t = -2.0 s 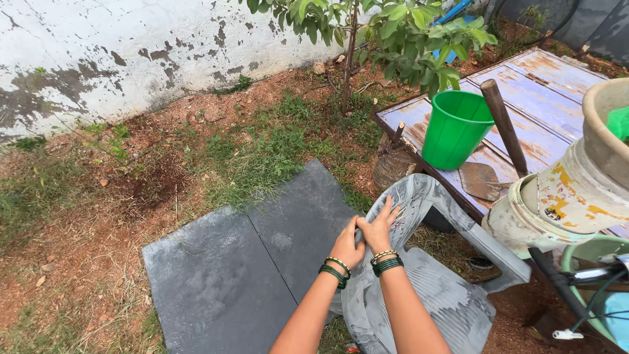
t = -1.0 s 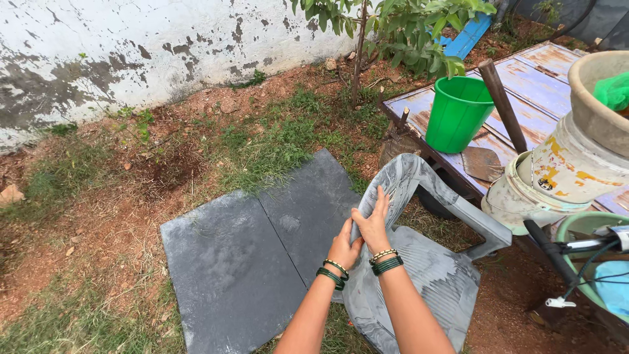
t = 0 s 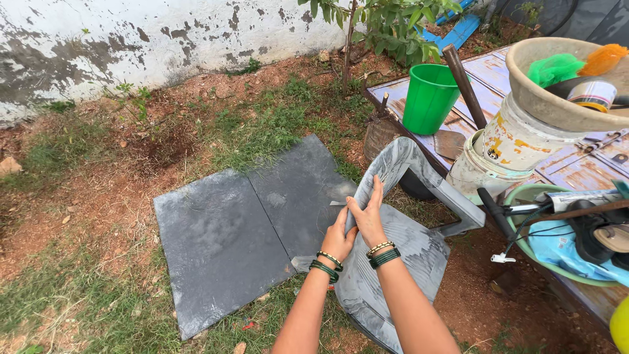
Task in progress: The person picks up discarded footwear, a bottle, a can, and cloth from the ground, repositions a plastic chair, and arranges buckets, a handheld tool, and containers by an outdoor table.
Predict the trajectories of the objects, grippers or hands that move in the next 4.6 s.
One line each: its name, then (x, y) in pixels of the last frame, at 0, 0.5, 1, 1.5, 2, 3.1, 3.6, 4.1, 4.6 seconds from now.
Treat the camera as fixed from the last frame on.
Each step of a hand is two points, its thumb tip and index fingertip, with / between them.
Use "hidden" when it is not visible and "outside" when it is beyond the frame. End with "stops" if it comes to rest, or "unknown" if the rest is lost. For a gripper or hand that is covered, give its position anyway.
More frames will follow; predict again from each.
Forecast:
grey plastic chair: (391, 234) (386, 261) (389, 253) (388, 264) (387, 270) (374, 271) (381, 273) (377, 263) (376, 256)
left hand: (356, 229)/(348, 205) (359, 241)/(350, 217) (337, 256)/(331, 230) (350, 231)/(331, 204) (354, 221)/(340, 195) (331, 221)/(317, 193) (395, 234)/(402, 206) (406, 243)/(401, 207) (409, 257)/(399, 229)
right hand: (348, 200)/(376, 177) (363, 216)/(387, 180) (390, 204)/(385, 168) (384, 206)/(384, 173) (382, 211)/(386, 180) (407, 230)/(421, 199) (398, 241)/(414, 210) (403, 242)/(421, 238) (399, 250)/(402, 233)

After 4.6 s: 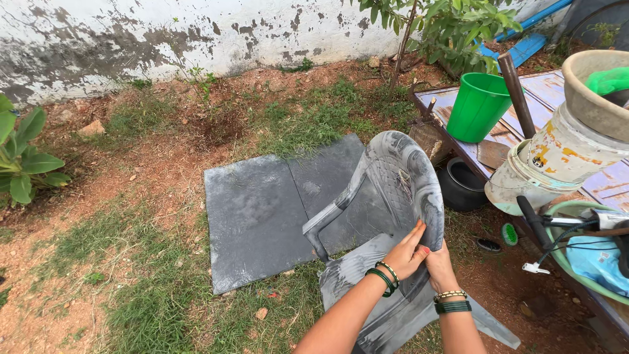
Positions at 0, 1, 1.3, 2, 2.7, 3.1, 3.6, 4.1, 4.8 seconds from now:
grey plastic chair: (395, 246) (391, 254) (392, 257) (406, 275) (439, 308) (449, 320) (451, 316) (442, 319) (440, 310)
left hand: (427, 250)/(422, 223) (403, 305)/(399, 256) (388, 319)/(389, 275) (398, 346)/(402, 301) outside outside outside outside/(379, 343) (358, 323)/(344, 321)
right hand: (419, 245)/(424, 231) (408, 247)/(415, 240) (413, 257)/(416, 250) (431, 284)/(431, 283) (480, 345)/(485, 334) outside (478, 353)/(482, 348) outside/(427, 342) outside

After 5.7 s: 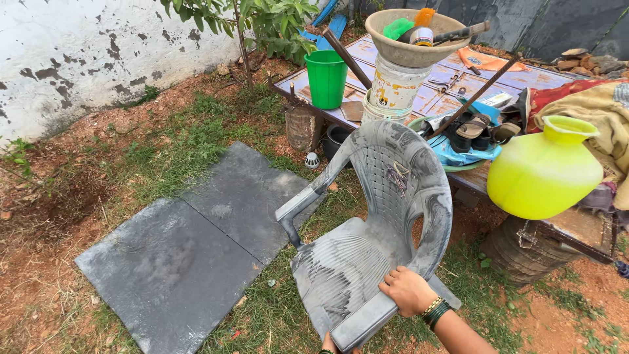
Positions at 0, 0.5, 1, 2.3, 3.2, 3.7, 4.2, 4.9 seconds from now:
grey plastic chair: (371, 236) (388, 232) (424, 247) (438, 251) (439, 255) (441, 254) (432, 257) (432, 257)
left hand: (346, 309)/(367, 327) (347, 310)/(361, 324) (343, 293)/(351, 305) (354, 262)/(360, 279) (394, 319)/(407, 301) (393, 321)/(400, 298) (409, 283)/(398, 263) (369, 236)/(362, 223)
right hand: (402, 304)/(390, 290) (417, 306)/(406, 289) (424, 322)/(415, 297) (411, 305)/(414, 282) (430, 319)/(424, 299) (420, 325)/(422, 299) (427, 283)/(438, 271) (401, 231)/(414, 221)

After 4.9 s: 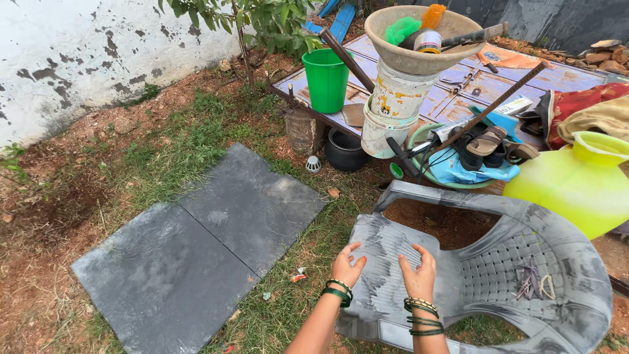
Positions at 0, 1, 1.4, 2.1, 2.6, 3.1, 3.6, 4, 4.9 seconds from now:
green plastic bucket: (326, 80) (326, 80) (326, 80) (326, 80) (326, 80) (325, 87) (319, 102) (307, 110) (334, 143)
left hand: (365, 260)/(358, 243) (309, 182)/(308, 174) (303, 149)/(300, 144) (302, 120)/(299, 118) (308, 100)/(301, 103) (316, 99)/(306, 103) (306, 109)/(297, 113) (295, 121)/(291, 117) (317, 152)/(330, 140)
right hand: (400, 257)/(415, 246) (341, 176)/(353, 167) (326, 140)/(337, 133) (309, 109)/(322, 100) (313, 100)/(325, 85) (325, 113)/(328, 102) (318, 122)/(316, 117) (304, 128)/(304, 122) (314, 172)/(316, 164)

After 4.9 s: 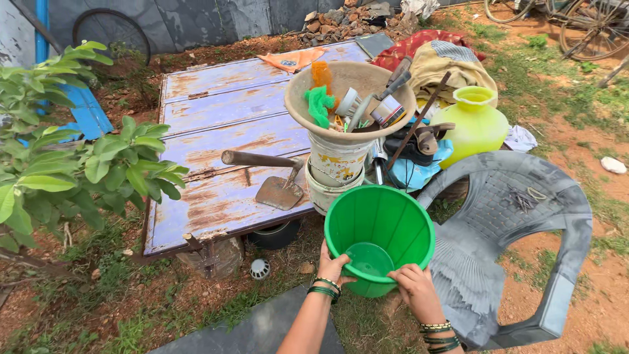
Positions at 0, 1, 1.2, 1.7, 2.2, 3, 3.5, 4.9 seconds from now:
green plastic bucket: (377, 238) (504, 268) (510, 265) (519, 252) (509, 243) (496, 233) (487, 234) (493, 240)
left hand: (348, 258)/(329, 233) (446, 268)/(428, 243) (453, 265)/(437, 241) (464, 257)/(445, 234) (463, 255)/(443, 227) (455, 258)/(431, 235) (449, 261)/(425, 239) (452, 265)/(424, 249)
right hand: (396, 282)/(390, 274) (504, 323)/(500, 311) (511, 317)/(507, 307) (519, 301)/(515, 293) (509, 293)/(505, 284) (509, 275)/(502, 268) (502, 275)/(493, 269) (501, 279)/(485, 258)

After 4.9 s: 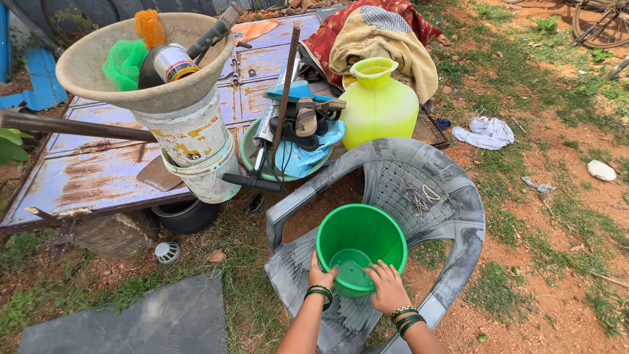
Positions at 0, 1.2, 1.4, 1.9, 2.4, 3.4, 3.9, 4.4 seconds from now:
green plastic bucket: (360, 249) (325, 245) (325, 245) (325, 245) hidden hidden hidden hidden
wooden-handled hoe: (93, 131) (93, 131) (93, 131) (93, 131) (93, 131) (93, 131) (122, 139) (128, 142)
left hand: (336, 271)/(315, 251) (207, 248)/(189, 241) (172, 251)/(153, 244) (127, 239)/(109, 236) (121, 188)/(98, 190) (93, 136)/(53, 133) (108, 147)/(105, 138) (110, 153)/(111, 154)
right hand: (377, 292)/(365, 268) (255, 230)/(264, 208) (221, 224)/(230, 203) (169, 207)/(175, 184) (143, 172)/(146, 150) (116, 150)/(123, 128) (132, 161)/(146, 147) (154, 153)/(168, 159)

